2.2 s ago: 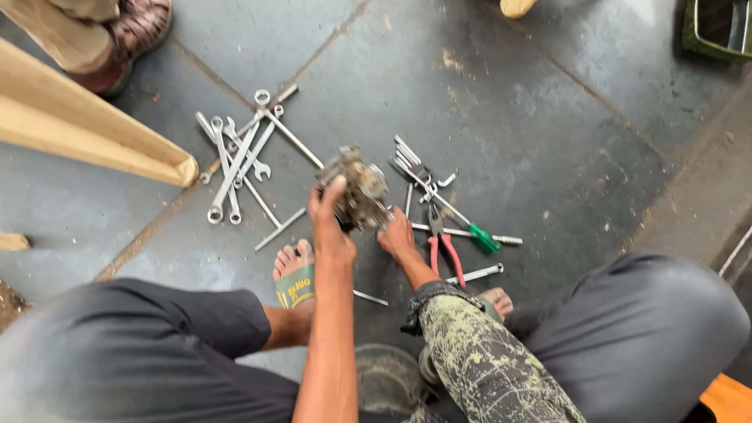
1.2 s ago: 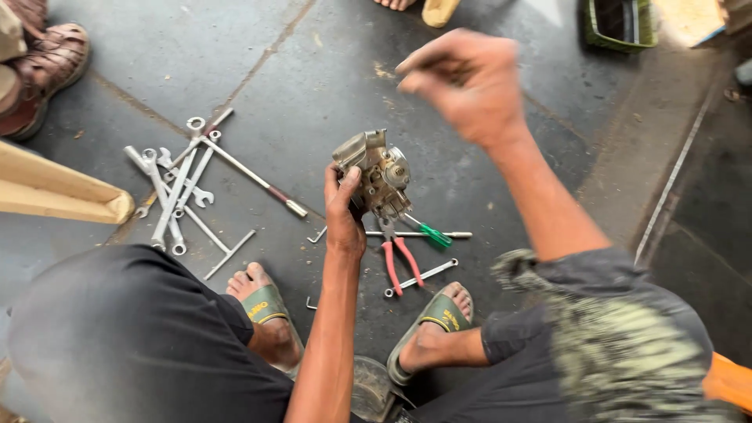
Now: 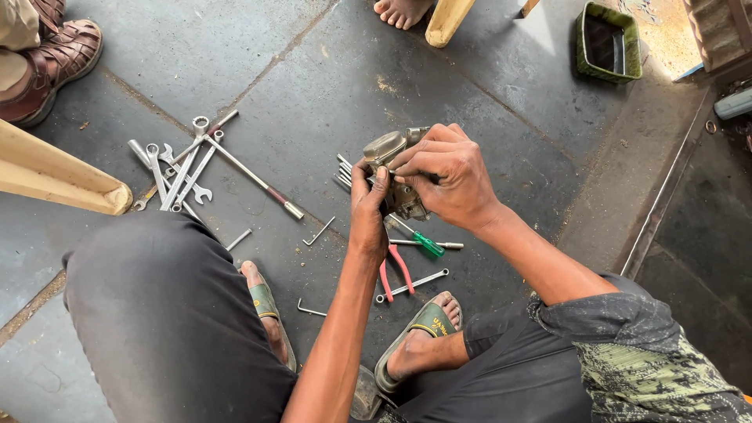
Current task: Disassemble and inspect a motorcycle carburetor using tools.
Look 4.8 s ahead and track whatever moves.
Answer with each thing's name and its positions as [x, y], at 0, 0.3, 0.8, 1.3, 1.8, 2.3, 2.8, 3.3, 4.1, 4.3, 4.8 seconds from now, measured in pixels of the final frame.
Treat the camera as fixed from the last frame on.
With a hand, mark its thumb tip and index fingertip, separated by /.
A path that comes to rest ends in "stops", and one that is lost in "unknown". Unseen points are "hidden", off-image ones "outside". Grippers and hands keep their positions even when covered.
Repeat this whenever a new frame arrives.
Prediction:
metal motorcycle carburetor: [397, 172] [395, 173] [395, 173] [395, 173] [391, 171] [394, 175] [395, 176] [394, 175] [412, 180] stops
left hand: [378, 168]/[379, 154] [380, 169]/[378, 155] [383, 169]/[377, 153] [380, 169]/[376, 155] [382, 169]/[373, 154] [386, 170]/[378, 156] [386, 171]/[376, 157] [391, 174]/[375, 156] [401, 181]/[385, 154] [408, 181]/[388, 152] [408, 175]/[384, 155]
right hand: [400, 175]/[401, 178] [402, 172]/[403, 171] [392, 177]/[402, 166] [392, 181]/[404, 168] [395, 170]/[401, 166] [393, 165]/[408, 163] [404, 170]/[396, 164] [396, 169]/[408, 165] [433, 157]/[430, 140] [434, 153]/[429, 139] [428, 145]/[424, 137]

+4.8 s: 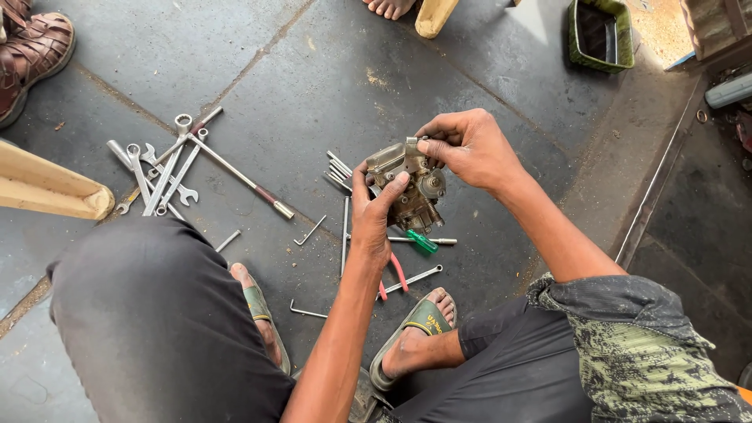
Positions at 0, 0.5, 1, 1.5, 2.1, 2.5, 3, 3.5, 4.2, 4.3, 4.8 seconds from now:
metal motorcycle carburetor: [404, 184] [391, 182] [384, 178] [380, 177] [382, 179] [379, 179] [377, 180] [375, 179] stops
left hand: [401, 180]/[376, 159] [395, 175]/[362, 157] [395, 172]/[357, 152] [398, 177]/[349, 155] [401, 187]/[360, 157] [402, 178]/[356, 157] [402, 176]/[354, 155] [398, 175]/[352, 155] stops
right hand: [421, 148]/[417, 140] [423, 162]/[420, 153] [415, 161]/[421, 155] [406, 150]/[420, 151] [413, 160]/[420, 155] [404, 158]/[407, 148] [407, 161]/[410, 156] [398, 155]/[407, 148] [398, 157]/[411, 158] [400, 163]/[407, 153] [396, 161]/[402, 151]

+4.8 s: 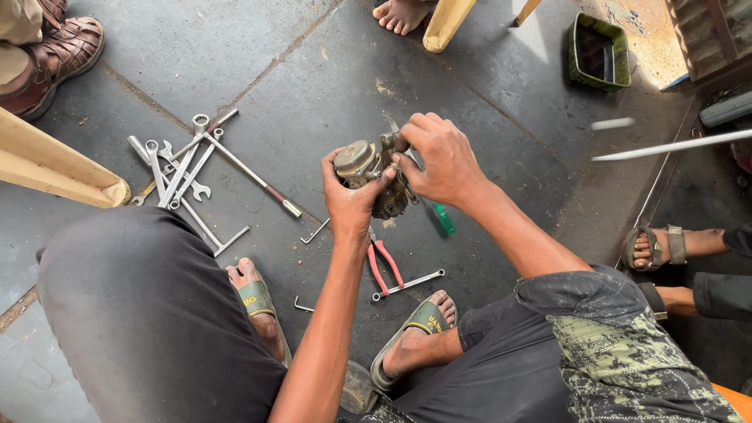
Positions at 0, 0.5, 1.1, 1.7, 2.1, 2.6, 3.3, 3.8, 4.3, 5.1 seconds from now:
metal motorcycle carburetor: [374, 174] [385, 181] [355, 191] [379, 165] [382, 173] stops
long green-handled screwdriver: [432, 204] [432, 204] [408, 194] [521, 53] [535, 58] [551, 12] [520, 9] outside outside outside
left hand: [393, 172]/[351, 150] [400, 176]/[362, 156] [363, 187]/[327, 177] [381, 159]/[356, 141] [386, 162]/[366, 145] [388, 161]/[365, 152] stops
right hand: [398, 159]/[404, 149] [406, 148]/[416, 149] [412, 235]/[400, 221] [525, 33]/[533, 30] [518, 99]/[511, 96] [503, 70]/[521, 67] [492, 74]/[511, 66] [464, 79]/[466, 72] [454, 83]/[453, 65] [452, 90]/[448, 81]

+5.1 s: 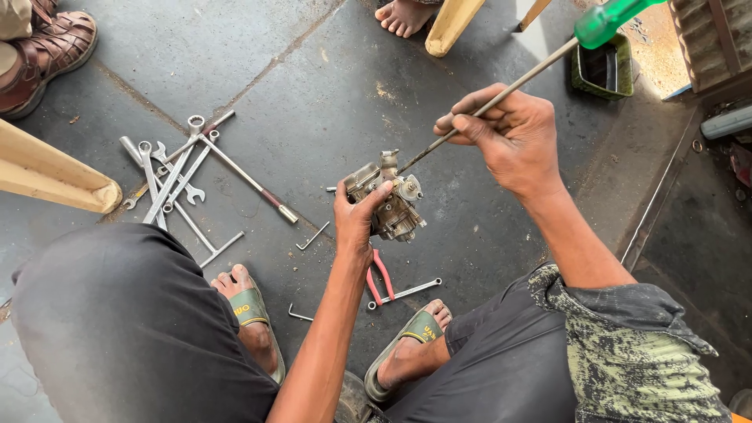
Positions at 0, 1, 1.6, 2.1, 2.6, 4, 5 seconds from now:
metal motorcycle carburetor: [384, 197] [385, 198] [389, 202] [398, 199] [398, 198] [395, 198] [398, 211]
long green-handled screwdriver: [538, 69] [540, 71] [515, 73] [573, 68] [568, 73] [567, 97] [567, 89]
left hand: [388, 187]/[366, 173] [389, 188]/[366, 173] [395, 191]/[371, 176] [392, 195]/[378, 168] [394, 196]/[375, 169] [375, 190]/[375, 173] [382, 200]/[385, 174]
right hand: [455, 118]/[452, 108] [460, 119]/[457, 107] [457, 109]/[462, 100] [493, 99]/[498, 94] [474, 116]/[478, 108] [457, 140]/[455, 128] [456, 148]/[446, 127]

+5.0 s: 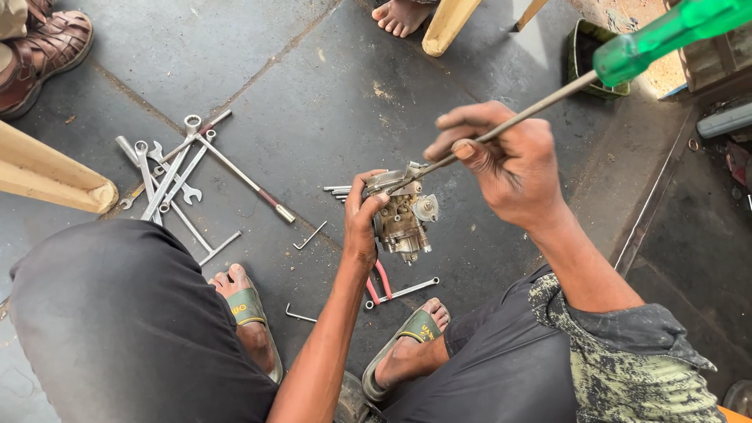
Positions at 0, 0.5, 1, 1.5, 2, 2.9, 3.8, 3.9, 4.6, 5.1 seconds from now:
long green-handled screwdriver: [570, 89] [534, 79] [524, 80] [543, 78] [528, 72] [536, 68] [552, 73] [559, 74] [573, 79] [568, 79]
left hand: [382, 200]/[386, 174] [383, 200]/[386, 177] [385, 197]/[386, 177] [387, 197]/[388, 176] [390, 197]/[390, 175] [397, 199]/[395, 176] [387, 180]/[392, 176] stops
right hand: [458, 148]/[447, 127] [439, 142]/[437, 142] [425, 150]/[426, 150] [439, 150]/[436, 142] [442, 145]/[437, 135] [447, 144]/[454, 130] [448, 149]/[454, 135] [451, 148]/[448, 122] [459, 139]/[449, 118] [450, 144]/[447, 133]

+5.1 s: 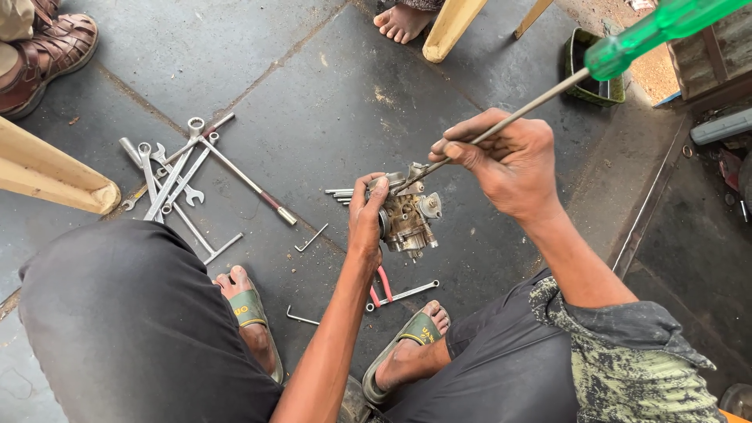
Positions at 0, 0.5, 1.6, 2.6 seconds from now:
long green-handled screwdriver: [566, 83] [555, 78] [562, 139] [555, 138]
right hand: [451, 145]/[448, 135] [494, 136]/[482, 92] [667, 94]/[623, 83] [668, 100]/[617, 94]

